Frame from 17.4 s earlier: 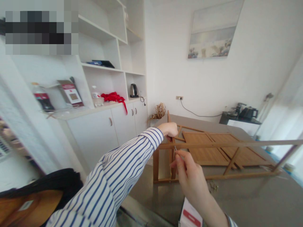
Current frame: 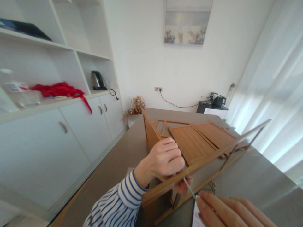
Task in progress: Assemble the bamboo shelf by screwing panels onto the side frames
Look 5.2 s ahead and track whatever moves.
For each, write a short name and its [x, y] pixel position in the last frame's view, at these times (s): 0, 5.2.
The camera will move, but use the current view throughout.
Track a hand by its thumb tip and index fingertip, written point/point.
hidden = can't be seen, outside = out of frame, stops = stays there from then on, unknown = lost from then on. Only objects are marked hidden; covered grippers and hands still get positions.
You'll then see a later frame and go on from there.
left hand: [185, 170]/[174, 169] [188, 176]/[173, 176]

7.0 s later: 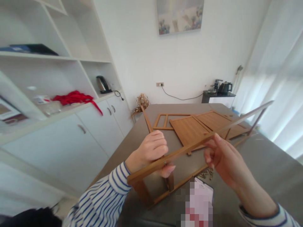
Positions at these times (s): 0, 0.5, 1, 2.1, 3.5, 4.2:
bamboo side frame: [214, 135] [208, 130] [208, 129] [205, 129] [219, 127] [213, 123]
bamboo shelf panel: [151, 130] [148, 132] [145, 135] [144, 136] hidden [160, 122]
left hand: [174, 167]/[160, 158] [169, 159]/[160, 159] [171, 157]/[161, 158] [167, 159]/[161, 157] unknown
right hand: [214, 136]/[205, 138] [199, 129]/[202, 133] [200, 129]/[202, 131] [164, 173]/[168, 178] [223, 151]/[224, 153] [217, 145]/[218, 147]

